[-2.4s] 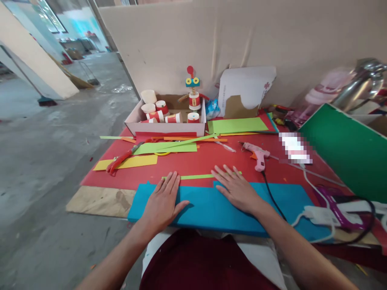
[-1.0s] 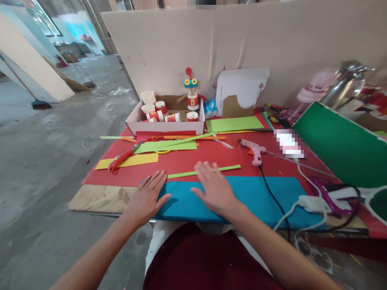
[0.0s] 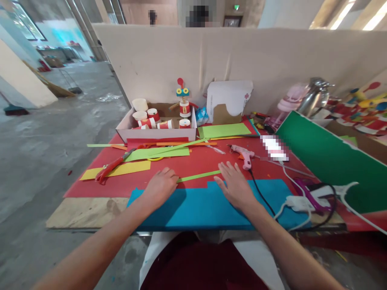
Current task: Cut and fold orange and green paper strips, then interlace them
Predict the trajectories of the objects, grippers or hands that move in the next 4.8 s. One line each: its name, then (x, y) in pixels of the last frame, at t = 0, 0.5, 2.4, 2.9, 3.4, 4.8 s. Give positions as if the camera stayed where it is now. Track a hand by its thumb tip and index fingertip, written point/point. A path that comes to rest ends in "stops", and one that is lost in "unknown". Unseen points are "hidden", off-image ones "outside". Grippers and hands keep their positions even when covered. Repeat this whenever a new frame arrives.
green paper strip: (200, 176) (203, 139) (194, 165) stops
green paper strip: (175, 147) (175, 147) (175, 147) (175, 147) (181, 144) (170, 153)
left hand: (175, 182)/(176, 183) (191, 157)/(188, 155) unknown
right hand: (214, 177)/(217, 165) (216, 137)/(208, 142) unknown

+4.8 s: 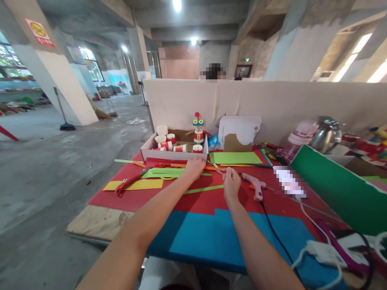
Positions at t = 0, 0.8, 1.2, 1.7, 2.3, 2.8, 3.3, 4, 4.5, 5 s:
orange paper strip: (215, 169) (219, 165) (223, 168) (221, 167) (212, 168) (208, 173) (193, 201) (176, 199) (171, 213) (178, 206)
orange paper strip: (177, 165) (177, 165) (213, 170) (214, 171) (230, 165) (190, 170) (178, 167) stops
green paper strip: (180, 174) (174, 174) (170, 178) (158, 190) stops
left hand: (201, 166)/(202, 166) (193, 165)/(193, 168) (200, 174)/(201, 174) (207, 179)/(200, 180) (200, 178)/(193, 182) (192, 164)/(192, 169) (208, 186)/(203, 196) (203, 175)/(200, 183) (196, 193)/(197, 193) (194, 194)/(194, 197)
right hand: (229, 165)/(223, 172) (216, 167)/(213, 174) (205, 170)/(203, 166) (214, 167)/(209, 162) (226, 162)/(217, 161) (214, 166)/(209, 167) (214, 167)/(210, 172) (232, 162)/(229, 169) (229, 179)/(227, 179) (221, 172)/(217, 169)

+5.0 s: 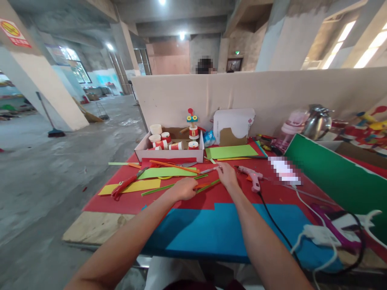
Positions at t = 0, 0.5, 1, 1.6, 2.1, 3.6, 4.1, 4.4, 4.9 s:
green paper strip: (209, 186) (214, 172) (211, 183) (208, 204) (213, 216) (225, 210) (224, 220) (224, 220) (227, 226)
orange paper strip: (178, 204) (185, 200) (182, 194) (183, 197) (184, 189) (183, 202) (183, 205) (185, 203) (206, 182)
left hand: (193, 191)/(193, 194) (211, 174)/(209, 179) (198, 160)/(202, 166) (206, 167)/(196, 172) (200, 163)/(193, 167) (203, 165)/(202, 175) (210, 172)/(206, 183) (211, 172)/(207, 183) (214, 180)/(210, 190)
right hand: (219, 167)/(215, 164) (211, 162)/(213, 168) (204, 172)/(205, 179) (195, 180)/(196, 189) (194, 183)/(194, 193) (206, 166)/(207, 170) (206, 166)/(206, 168) (214, 159)/(210, 166) (231, 154)/(227, 159)

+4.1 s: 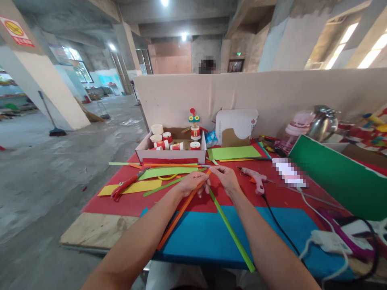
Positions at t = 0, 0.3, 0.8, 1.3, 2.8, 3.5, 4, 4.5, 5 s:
green paper strip: (229, 224) (228, 224) (231, 230) (230, 229) (227, 224) (223, 219) (218, 213) (226, 214) (228, 210)
orange paper strip: (184, 207) (187, 205) (209, 184) (223, 164) (211, 174) (207, 154) (197, 147) (207, 157) (202, 152)
left hand: (213, 174)/(209, 184) (214, 174)/(210, 185) (217, 182)/(212, 192) (215, 178)/(211, 188) (198, 185)/(190, 192) (191, 171)/(195, 171) (201, 170)/(200, 173) (214, 178)/(206, 179) (208, 174)/(204, 177)
right hand: (209, 168)/(208, 170) (217, 160)/(212, 167) (235, 155)/(230, 160) (220, 160)/(216, 165) (250, 152)/(246, 157) (206, 187)/(207, 177) (211, 175)/(216, 175) (213, 163)/(215, 170) (212, 180)/(214, 182)

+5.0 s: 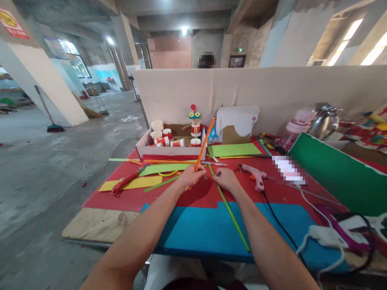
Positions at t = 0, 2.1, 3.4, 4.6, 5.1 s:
green paper strip: (228, 206) hidden (229, 212) (212, 227) (212, 226)
orange paper strip: (203, 149) (212, 154) (201, 149) (186, 210) (188, 212)
left hand: (208, 170)/(204, 173) (215, 177)/(213, 186) (204, 163)/(204, 173) (215, 175)/(213, 180) (213, 171)/(212, 176)

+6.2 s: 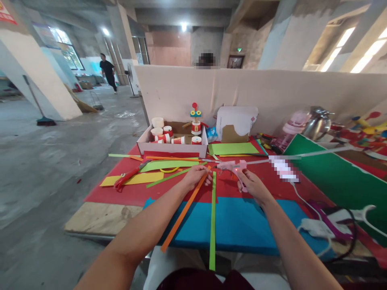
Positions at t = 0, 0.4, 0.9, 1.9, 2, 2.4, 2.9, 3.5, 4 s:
pink hot glue gun: (233, 167) (230, 167) (228, 168) (227, 168) (227, 168) (227, 168) (226, 168) (231, 167) (244, 171)
right hand: (235, 170)/(237, 177) (231, 171)/(231, 177) (230, 173)/(228, 176) (229, 173)/(226, 174) (229, 173)/(225, 174) (229, 173)/(226, 173) (229, 173)/(226, 173) (232, 172)/(231, 176) (241, 176)/(242, 182)

